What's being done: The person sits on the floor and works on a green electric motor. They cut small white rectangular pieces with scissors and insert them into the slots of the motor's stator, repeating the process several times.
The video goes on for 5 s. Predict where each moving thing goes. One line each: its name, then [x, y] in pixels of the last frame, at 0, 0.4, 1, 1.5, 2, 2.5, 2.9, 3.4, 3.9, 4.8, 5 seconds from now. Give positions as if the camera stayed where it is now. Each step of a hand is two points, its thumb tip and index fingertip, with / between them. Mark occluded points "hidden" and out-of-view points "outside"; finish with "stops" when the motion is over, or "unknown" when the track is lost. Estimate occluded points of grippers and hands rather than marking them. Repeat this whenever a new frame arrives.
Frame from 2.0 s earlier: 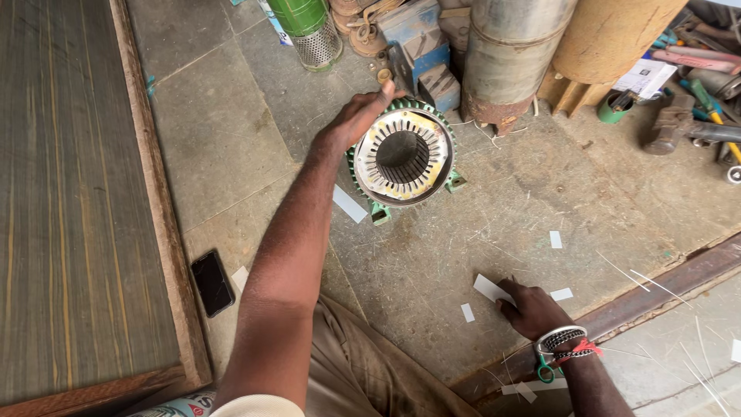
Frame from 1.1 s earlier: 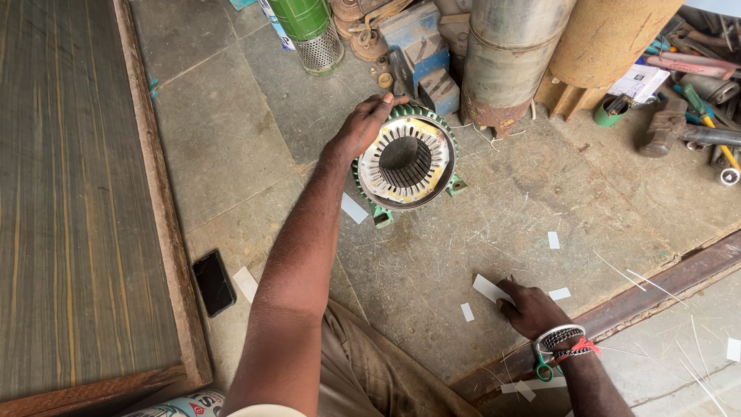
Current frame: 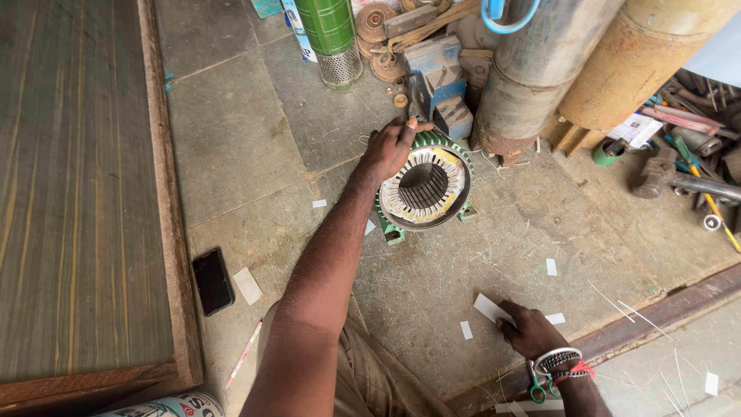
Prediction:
green electric motor stator: [424, 183] [426, 188] [426, 197] [423, 209] [413, 208] stops
white insulation paper strip: [494, 312] [502, 304] [503, 320] [509, 321] [455, 337] [433, 333] [417, 332] [411, 322] [428, 332] [426, 337] [427, 337]
green-handled scissors: [534, 378] [534, 378] [534, 378] [534, 378] [530, 360] [532, 356] [519, 359] outside outside stops
left hand: [414, 117]/[428, 128] [434, 143]/[409, 141] [454, 207]/[440, 156] [449, 261]/[437, 204] [448, 338]/[450, 334] [429, 338]/[426, 309] [408, 327]/[411, 328] [412, 347]/[417, 302] [430, 386]/[435, 307] [427, 392]/[434, 315] [428, 394]/[435, 314]
right hand: [497, 321]/[497, 313] [507, 311]/[498, 313] [509, 325]/[495, 319] [511, 341]/[510, 325] [535, 378]/[546, 374] [535, 394]/[544, 384] [504, 386]/[512, 382] outside outside outside outside

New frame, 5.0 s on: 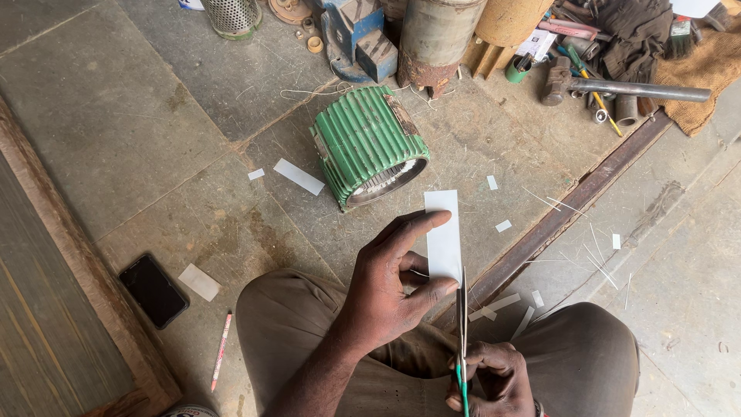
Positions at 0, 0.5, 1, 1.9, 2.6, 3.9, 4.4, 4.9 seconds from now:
white insulation paper strip: [443, 237] [454, 251] [463, 254] [479, 280] [487, 304] [438, 269] [448, 280] [446, 283]
green-handled scissors: [462, 342] [468, 342] [470, 338] [478, 339] [486, 345] [495, 257] [489, 257] [487, 257]
left hand: [456, 284]/[447, 215] [469, 300]/[459, 224] [475, 305]/[466, 231] [482, 297]/[481, 252] [491, 324]/[491, 270] [447, 278]/[428, 234] [428, 287]/[450, 277] [437, 286]/[430, 265]
right hand: [450, 399]/[460, 361] [450, 395]/[455, 365] [451, 392]/[466, 361] [460, 392]/[472, 360] [464, 384]/[475, 363] [501, 280]/[509, 276] [493, 282]/[503, 279] [492, 280]/[501, 278]

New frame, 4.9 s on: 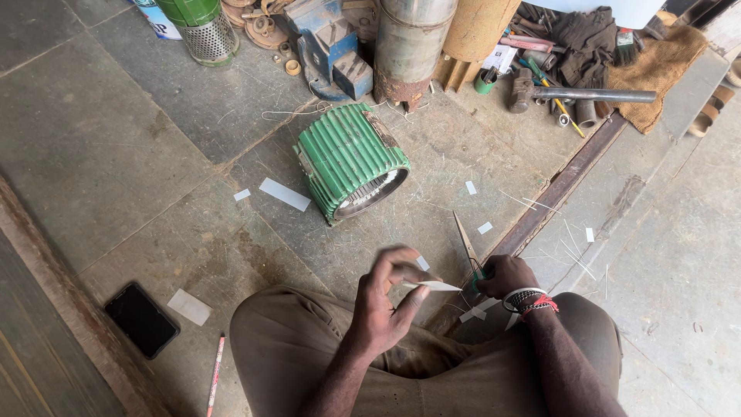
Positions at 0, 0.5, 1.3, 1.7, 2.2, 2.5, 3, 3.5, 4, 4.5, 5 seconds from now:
white insulation paper strip: [434, 285] [416, 266] [447, 254] [449, 257] [452, 259] [457, 258] [472, 274] [455, 275] [428, 280] [448, 280] [448, 289]
green-handled scissors: [472, 259] [484, 254] [466, 355] [468, 357] [469, 357] [469, 354] [476, 353] [486, 300] [486, 250] stops
left hand: [426, 289]/[418, 269] [417, 286]/[418, 274] [456, 291]/[453, 254] [459, 294]/[455, 256] [460, 297]/[458, 259] [466, 297]/[464, 259] [480, 314]/[479, 273] [455, 296]/[459, 271] [421, 266]/[412, 249] [425, 278]/[433, 268] [424, 281]/[430, 273]
right hand: [479, 281]/[487, 279] [482, 294]/[481, 283] [454, 416]/[464, 376] [454, 416]/[479, 369] [452, 412]/[475, 368] [452, 412]/[463, 375] [452, 411]/[477, 365] [486, 333]/[485, 320] [465, 284]/[468, 249] [436, 296]/[441, 267] [446, 287]/[441, 281]

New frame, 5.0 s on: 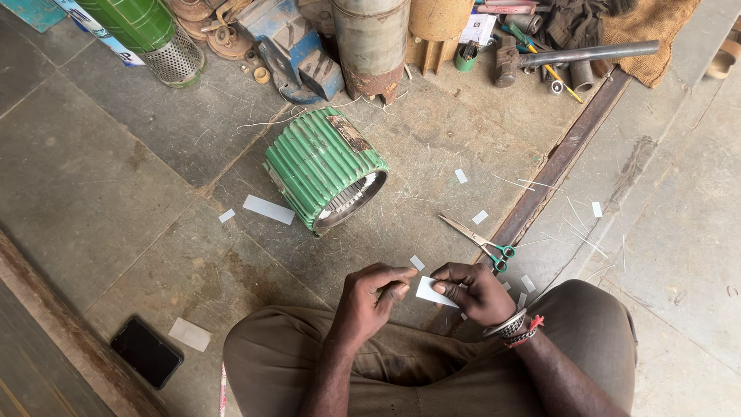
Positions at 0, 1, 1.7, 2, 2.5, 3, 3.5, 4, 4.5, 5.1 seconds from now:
green electric motor stator: [325, 169] [325, 169] [327, 168] [328, 168] [329, 173] [322, 185] [349, 167] [363, 164] [362, 171] [362, 171]
white insulation paper strip: [438, 292] [434, 301] [431, 280] [420, 220] [344, 238] [381, 224] [421, 200] [440, 215] [424, 305] [425, 293]
left hand: [410, 288]/[415, 279] [409, 307]/[418, 303] [266, 177]/[266, 170] [252, 152]/[275, 158] [267, 157]/[278, 161] [262, 140]/[279, 178] [316, 105]/[319, 137] [338, 84]/[333, 90] [417, 305]/[419, 293] [407, 293]/[410, 289]
right hand: [435, 291]/[430, 284] [425, 318]/[422, 294] [426, 279]/[425, 268] [420, 221]/[415, 211] [314, 248]/[348, 201] [366, 206]/[364, 179] [440, 169]/[408, 169] [427, 185]/[414, 178] [404, 338]/[419, 244] [416, 313]/[411, 285]

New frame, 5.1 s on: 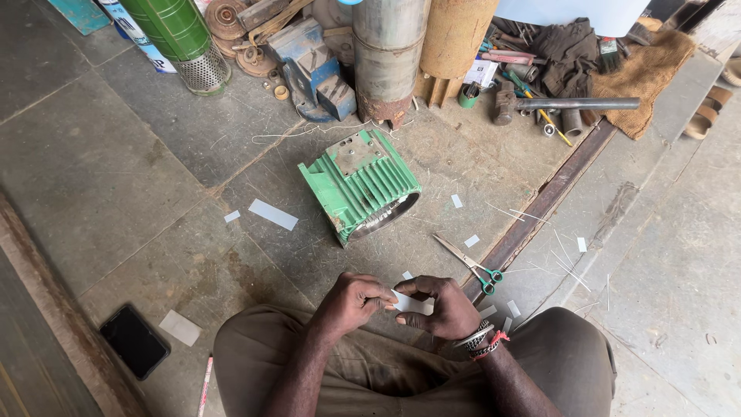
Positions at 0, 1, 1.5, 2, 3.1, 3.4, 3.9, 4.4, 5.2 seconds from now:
green electric motor stator: [361, 184] [361, 184] [383, 175] [409, 162] [414, 156] stops
white insulation paper strip: [409, 303] [412, 297] [429, 277] [440, 232] hidden hidden [425, 206] stops
left hand: [391, 304]/[395, 300] [380, 284]/[385, 276] [367, 172]/[372, 166] [472, 132]/[446, 139] [472, 127]/[456, 132] stops
right hand: [398, 321]/[396, 294] [405, 307]/[403, 289] [425, 288]/[426, 271] [440, 237]/[443, 232] [424, 208]/[427, 203] [421, 204]/[424, 198] [422, 210]/[429, 202] [421, 207]/[425, 205] [426, 216]/[430, 217]

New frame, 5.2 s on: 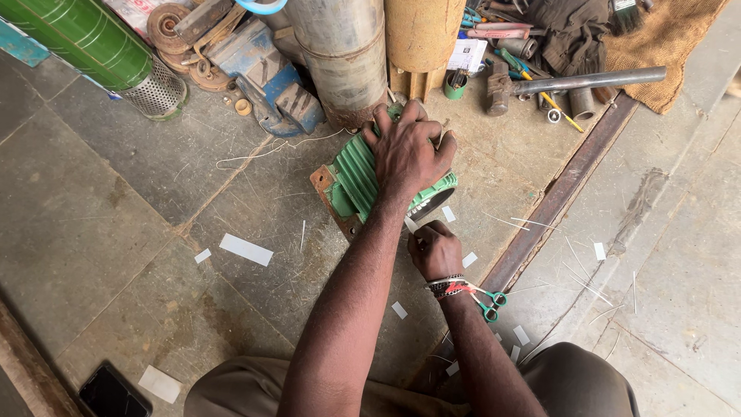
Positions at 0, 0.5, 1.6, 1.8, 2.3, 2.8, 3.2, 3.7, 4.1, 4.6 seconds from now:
left hand: [449, 139]/[435, 143] [450, 138]/[435, 144] [451, 137]/[435, 144] [451, 136]/[436, 143] [450, 137]/[436, 142] [452, 136]/[435, 141] [452, 135]/[436, 142] [451, 137]/[437, 143] [463, 135]/[441, 119] [360, 172]/[332, 141]
right hand: [413, 237]/[418, 237] [410, 232]/[413, 229] [414, 263]/[411, 229] [413, 265]/[410, 228] [409, 265]/[406, 226] [407, 265]/[403, 226] [407, 264]/[403, 228] [407, 264]/[404, 225] [412, 266]/[407, 220] [507, 184]/[510, 148]

